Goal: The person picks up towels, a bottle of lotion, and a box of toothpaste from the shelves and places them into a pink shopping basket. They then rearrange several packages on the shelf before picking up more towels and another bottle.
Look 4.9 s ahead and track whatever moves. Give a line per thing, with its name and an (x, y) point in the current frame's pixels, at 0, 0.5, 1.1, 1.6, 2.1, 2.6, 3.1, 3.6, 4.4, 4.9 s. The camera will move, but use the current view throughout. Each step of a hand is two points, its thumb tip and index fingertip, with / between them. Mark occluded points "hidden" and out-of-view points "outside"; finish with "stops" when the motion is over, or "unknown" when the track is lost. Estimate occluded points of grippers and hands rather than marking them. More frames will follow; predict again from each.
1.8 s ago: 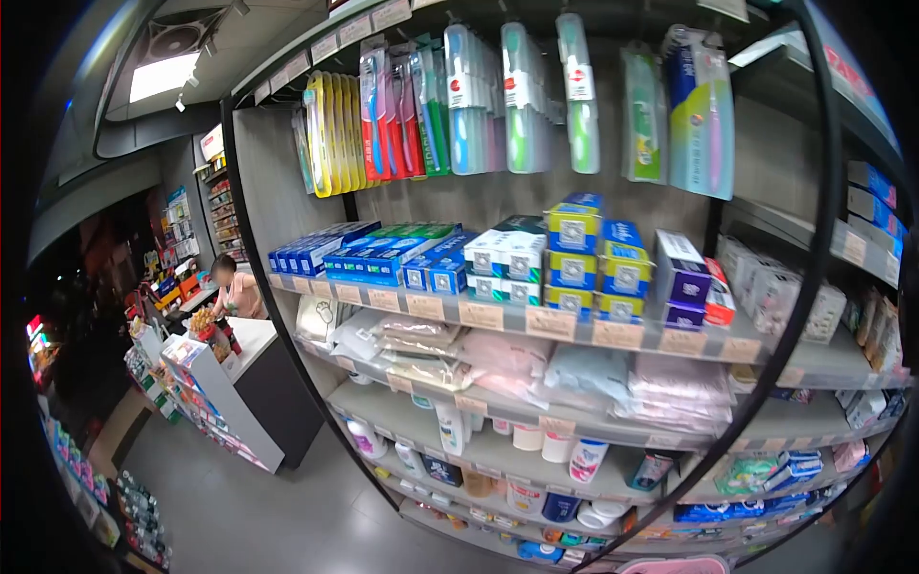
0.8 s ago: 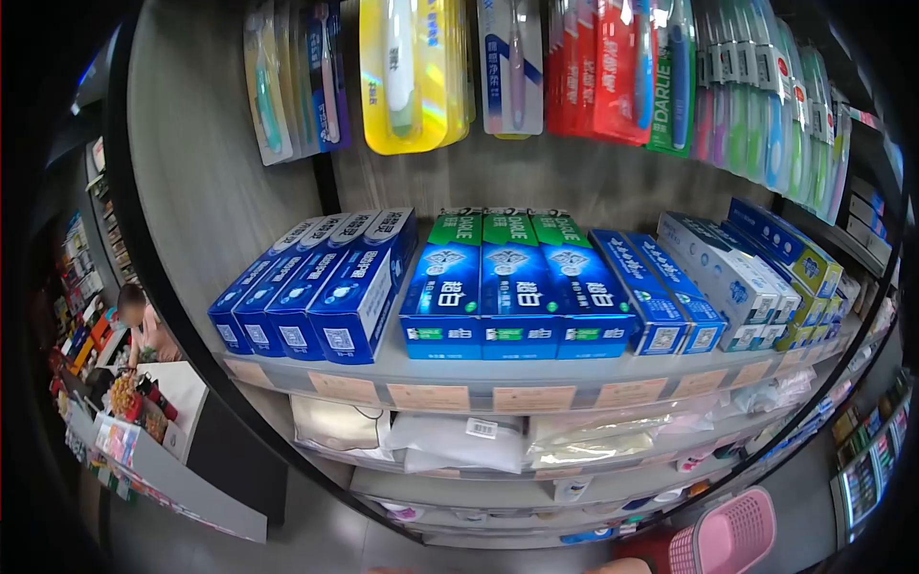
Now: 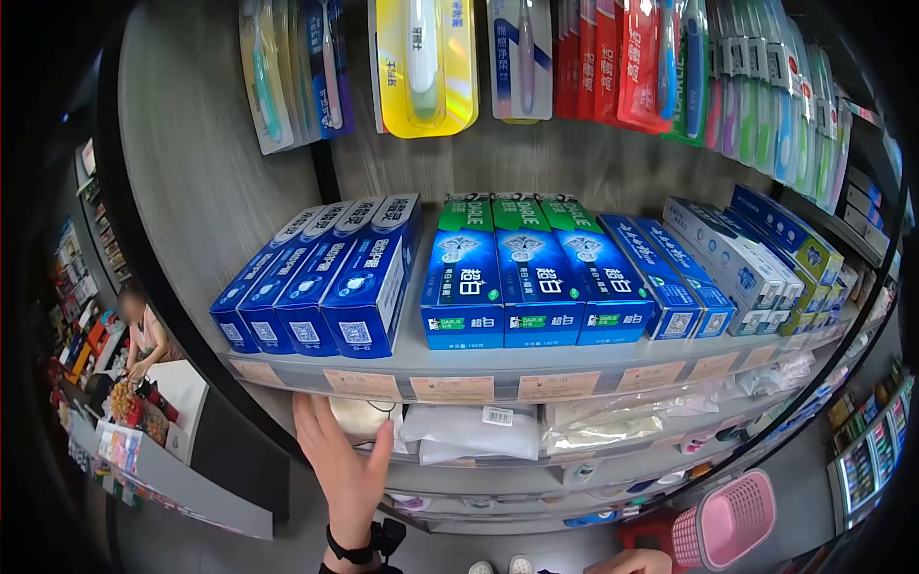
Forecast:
cream towel in cat-print bag: (359, 418) (357, 416) (342, 425) (437, 485) (570, 516) (582, 523) (539, 536) hidden hidden (724, 547)
cream towel in cat-print bag: hidden hidden hidden (348, 411) (348, 411) (368, 408) (414, 476) (489, 542) (599, 562) (726, 546)
left hand: (382, 431)/(318, 386) (374, 405)/(313, 364) (345, 435)/(308, 394) (424, 535)/(385, 503) (494, 545)/(483, 511) (372, 418)/(339, 375) (370, 544)/(366, 530) outside/(457, 556) (576, 573)/(572, 537) outside
right hand: outside outside outside/(554, 559) (554, 566)/(539, 542) (570, 551)/(560, 518) (595, 545)/(588, 509) (558, 552)/(545, 524) (516, 546)/(496, 531) (601, 566)/(617, 540) (721, 556)/(742, 556)

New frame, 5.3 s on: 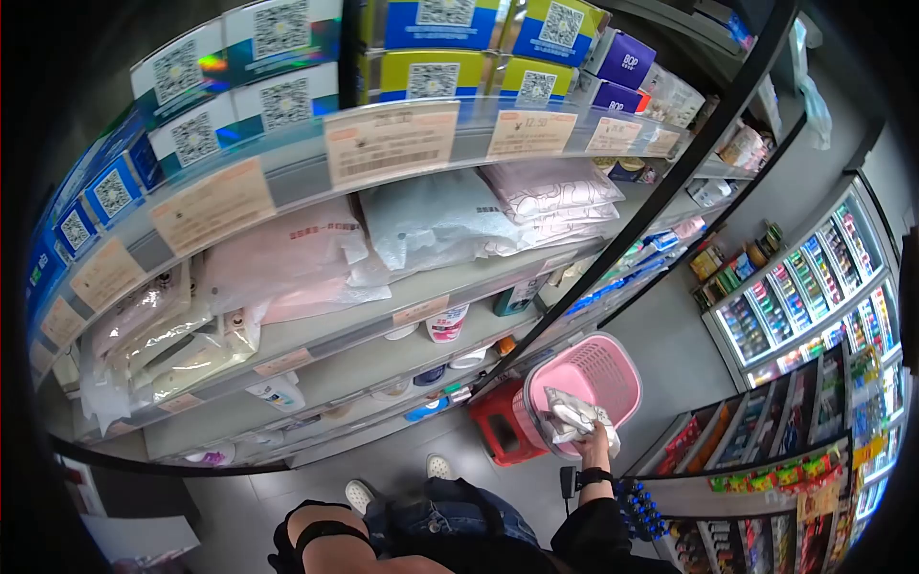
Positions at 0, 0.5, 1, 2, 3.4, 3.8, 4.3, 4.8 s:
cream towel in cat-print bag: (577, 420) (557, 410) (566, 417) stops
cream towel in cat-print bag: (580, 418) (558, 408) stops
white and pink bottle with blue cap: (447, 321) (447, 321) (447, 321) (572, 366) (547, 379) stops
white bottle with gold cap: (279, 390) (279, 390) (279, 390) (279, 402) (472, 397) (577, 397) (555, 412) (562, 383)
left hand: outside outside outside/(400, 571) (300, 404)/(253, 389) (417, 440)/(404, 414) (327, 415)/(324, 410) stops
right hand: (594, 418)/(588, 420) (575, 406)/(569, 406) (454, 353)/(492, 312) (538, 374)/(563, 369) (462, 434)/(462, 405) (562, 409)/(560, 414) (556, 412)/(550, 418) (483, 349)/(503, 340)

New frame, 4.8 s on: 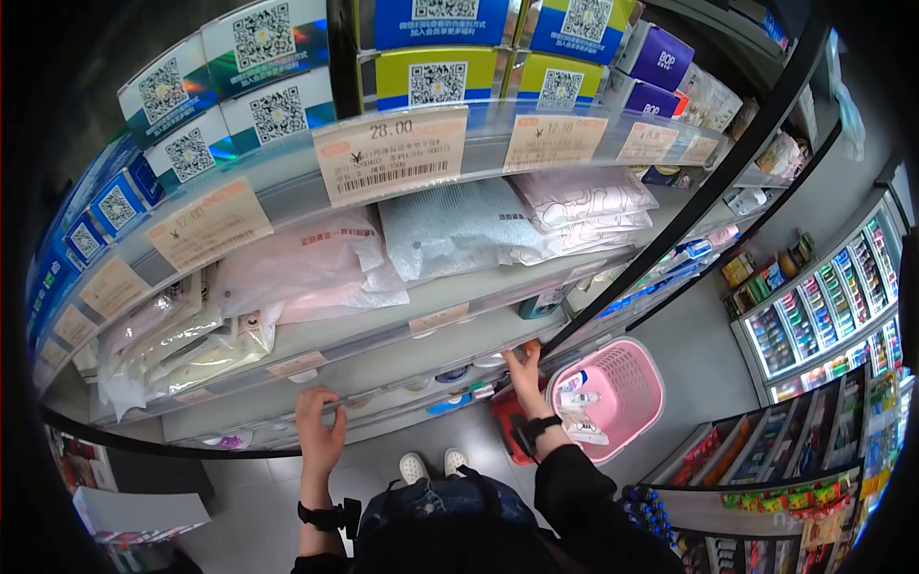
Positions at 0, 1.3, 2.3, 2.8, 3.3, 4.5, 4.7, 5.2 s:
large white bottle with blue graphic: (518, 352) (523, 415) (576, 416) (584, 411) stops
white and pink bottle with blue cap: hidden hidden hidden hidden (498, 319) (575, 413) stops
right hand: (507, 350)/(529, 342) (542, 443)/(540, 429) (583, 412)/(580, 414) (499, 345)/(517, 324) (466, 334)/(485, 305) (553, 367)/(556, 363) (453, 342)/(475, 317) (415, 342)/(444, 313)

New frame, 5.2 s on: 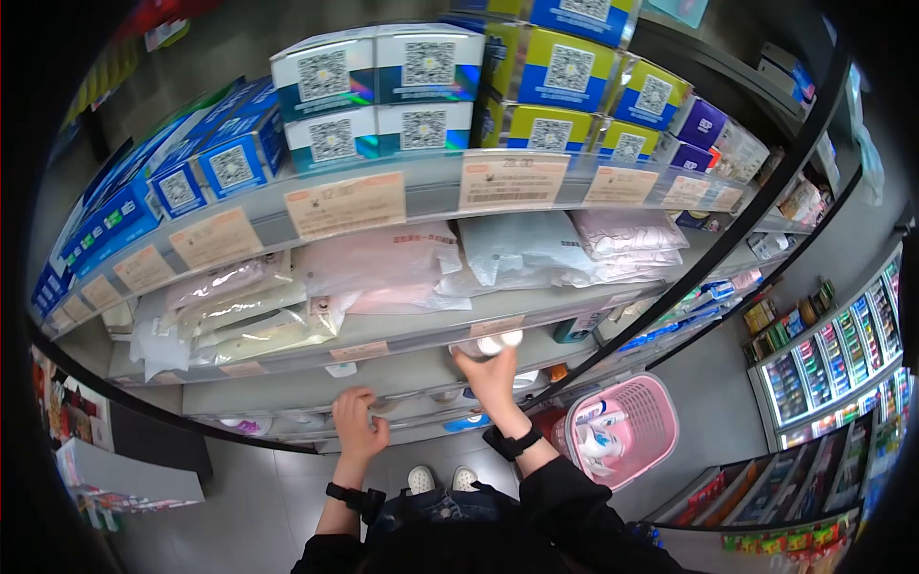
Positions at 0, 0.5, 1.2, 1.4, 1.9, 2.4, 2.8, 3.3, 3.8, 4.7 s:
pair of small white bottles: (491, 343) (608, 420) hidden hidden hidden (606, 466) stops
pale pink towel in plastic bag: (627, 231) (627, 231) (627, 231) (627, 231) (632, 297) (675, 434) (661, 438) (664, 414) (639, 417) (659, 412)
left hand: (375, 419)/(372, 401) (374, 415)/(372, 400) (374, 418)/(372, 402) (375, 420)/(371, 403) (375, 419)/(372, 404) (373, 413)/(372, 400) (372, 409)/(371, 395) (377, 407)/(364, 393) (394, 410)/(368, 389) (395, 415)/(374, 389)
right hand: (459, 351)/(488, 327) (593, 420)/(603, 427) (648, 341)/(661, 332) (663, 272)/(676, 252) (722, 342)/(750, 352) (722, 451)/(724, 457) (679, 448)/(682, 451) (674, 422)/(677, 421) (623, 444)/(632, 439) (652, 438)/(665, 424)

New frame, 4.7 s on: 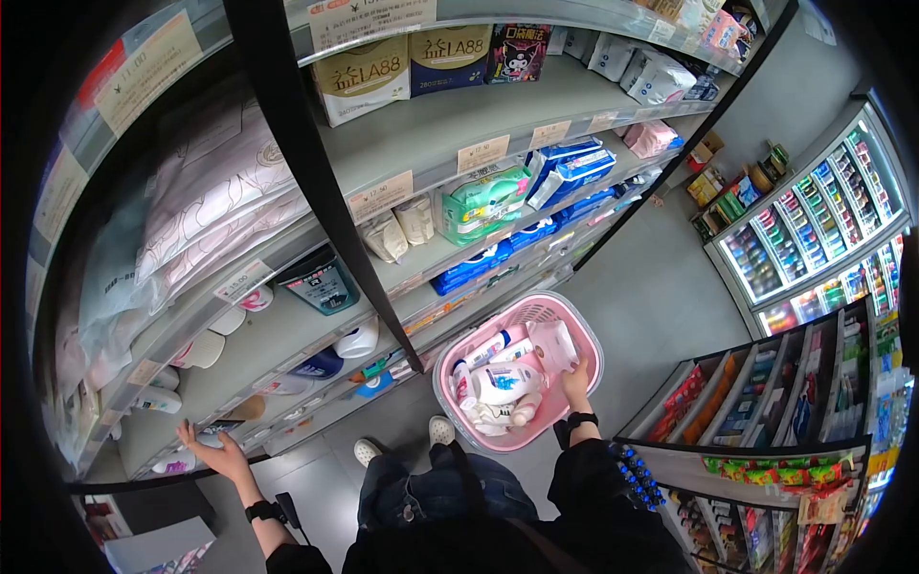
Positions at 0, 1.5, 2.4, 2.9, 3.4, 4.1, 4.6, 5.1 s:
cream towel in cat-print bag: (491, 418) (491, 418) (491, 418) (491, 418) (489, 415) (529, 361) (444, 405) (444, 405)
left hand: (215, 436)/(182, 422) (216, 437)/(181, 425) (216, 436)/(182, 425) (217, 435)/(182, 424) (217, 438)/(183, 423) (217, 435)/(182, 426) (215, 440)/(187, 430) (210, 454)/(188, 433)

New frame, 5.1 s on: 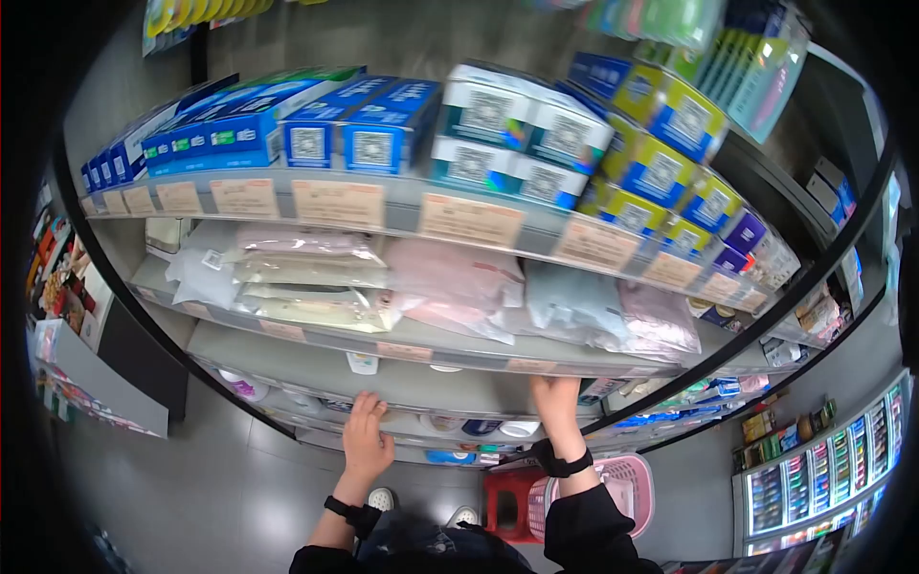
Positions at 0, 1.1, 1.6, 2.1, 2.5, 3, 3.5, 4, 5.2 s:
pale pink towel in plastic bag: (658, 314) (658, 314) (658, 314) (654, 324) (690, 427) (631, 494) (585, 506) stops
left hand: (381, 434)/(383, 405) (372, 430)/(381, 404) (377, 430)/(384, 406) (378, 431)/(382, 407) (380, 425)/(383, 405) (378, 421)/(382, 403) (376, 426)/(382, 403) (372, 434)/(382, 406) (388, 419)/(366, 395)
right hand: (534, 368)/(544, 353) (532, 351)/(540, 346) (560, 399)/(569, 400) (681, 346)/(687, 334) (758, 480)/(763, 489) (653, 500)/(657, 499) (516, 452)/(526, 440) (488, 433)/(509, 422) (489, 470)/(505, 451)

